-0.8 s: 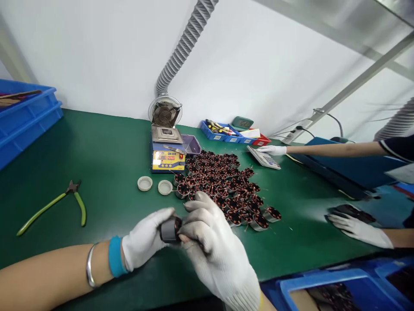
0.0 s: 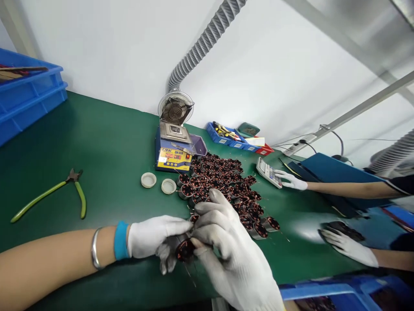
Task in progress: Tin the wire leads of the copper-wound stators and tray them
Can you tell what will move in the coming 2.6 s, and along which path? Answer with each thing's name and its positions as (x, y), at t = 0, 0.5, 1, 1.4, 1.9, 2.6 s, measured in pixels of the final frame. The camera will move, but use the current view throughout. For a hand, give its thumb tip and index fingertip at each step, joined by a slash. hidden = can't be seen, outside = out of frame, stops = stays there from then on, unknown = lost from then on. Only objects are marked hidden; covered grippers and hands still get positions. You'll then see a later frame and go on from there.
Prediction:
copper-wound stator: (184, 250) (179, 214) (181, 192) (181, 182) (174, 182) (168, 176)
left hand: (196, 220)/(191, 241) (189, 224)/(178, 191) (170, 192)/(174, 194) (180, 244)/(184, 238) (180, 248)/(184, 243) (179, 252)/(182, 244)
right hand: (198, 237)/(194, 245) (187, 242)/(192, 224) unknown

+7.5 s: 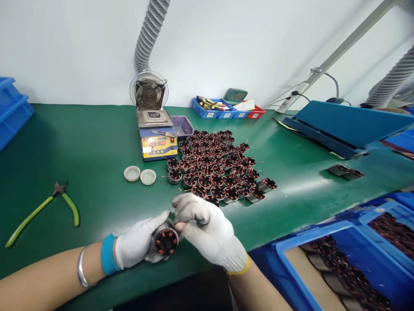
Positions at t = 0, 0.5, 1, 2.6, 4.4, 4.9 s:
copper-wound stator: (166, 241) (176, 239) (176, 245) (170, 230) (156, 252) (167, 240)
right hand: (176, 225)/(182, 233) (177, 235)/(172, 245) (178, 224)/(179, 236) (167, 213)/(166, 222) (165, 234)/(155, 243) (165, 223)/(160, 232)

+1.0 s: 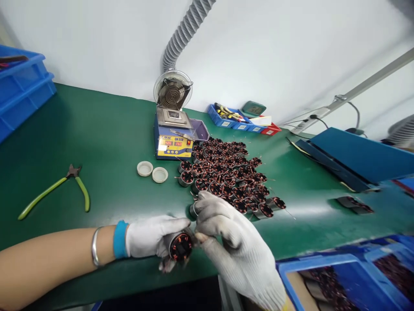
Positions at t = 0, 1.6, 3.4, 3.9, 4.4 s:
copper-wound stator: (180, 246) (175, 230) (161, 249) (170, 239) (170, 210)
right hand: (201, 228)/(202, 240) (189, 214)/(188, 224) (190, 236)/(181, 243) (191, 225)/(185, 232) (198, 220)/(201, 213)

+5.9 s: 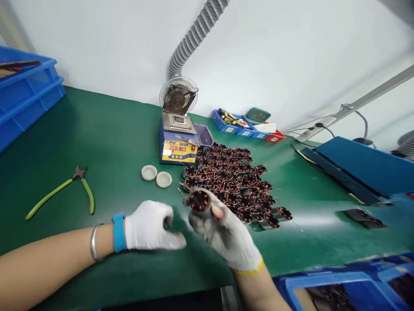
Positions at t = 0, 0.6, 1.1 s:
copper-wound stator: (200, 204) (168, 175) (167, 169)
left hand: (187, 239)/(168, 230) (191, 252)/(174, 239) (189, 246)/(174, 239)
right hand: (209, 203)/(195, 193) (162, 174)/(165, 176) (166, 175)/(164, 161)

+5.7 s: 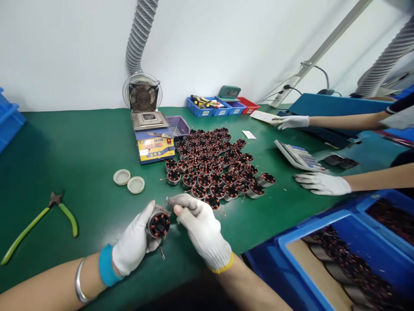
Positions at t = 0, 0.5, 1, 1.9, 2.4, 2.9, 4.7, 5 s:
copper-wound stator: hidden (158, 246) (169, 223) (159, 214) (157, 233) (161, 216) hidden (180, 226)
right hand: (176, 207)/(173, 207) (164, 228)/(167, 225) (169, 219)/(169, 218) (155, 205)/(157, 206) (153, 214)/(153, 210) (171, 203)/(175, 212) unknown

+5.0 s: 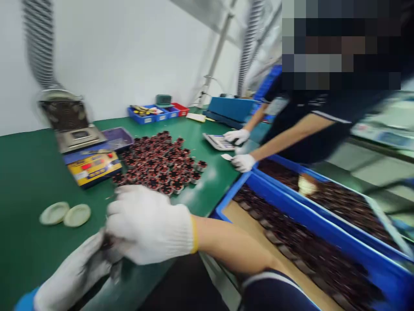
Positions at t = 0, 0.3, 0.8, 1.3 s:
copper-wound stator: (113, 245) (104, 233) (114, 238) (112, 257)
right hand: (109, 247)/(119, 240) (144, 209)/(145, 212) (122, 242)/(110, 222) (120, 263)/(104, 241)

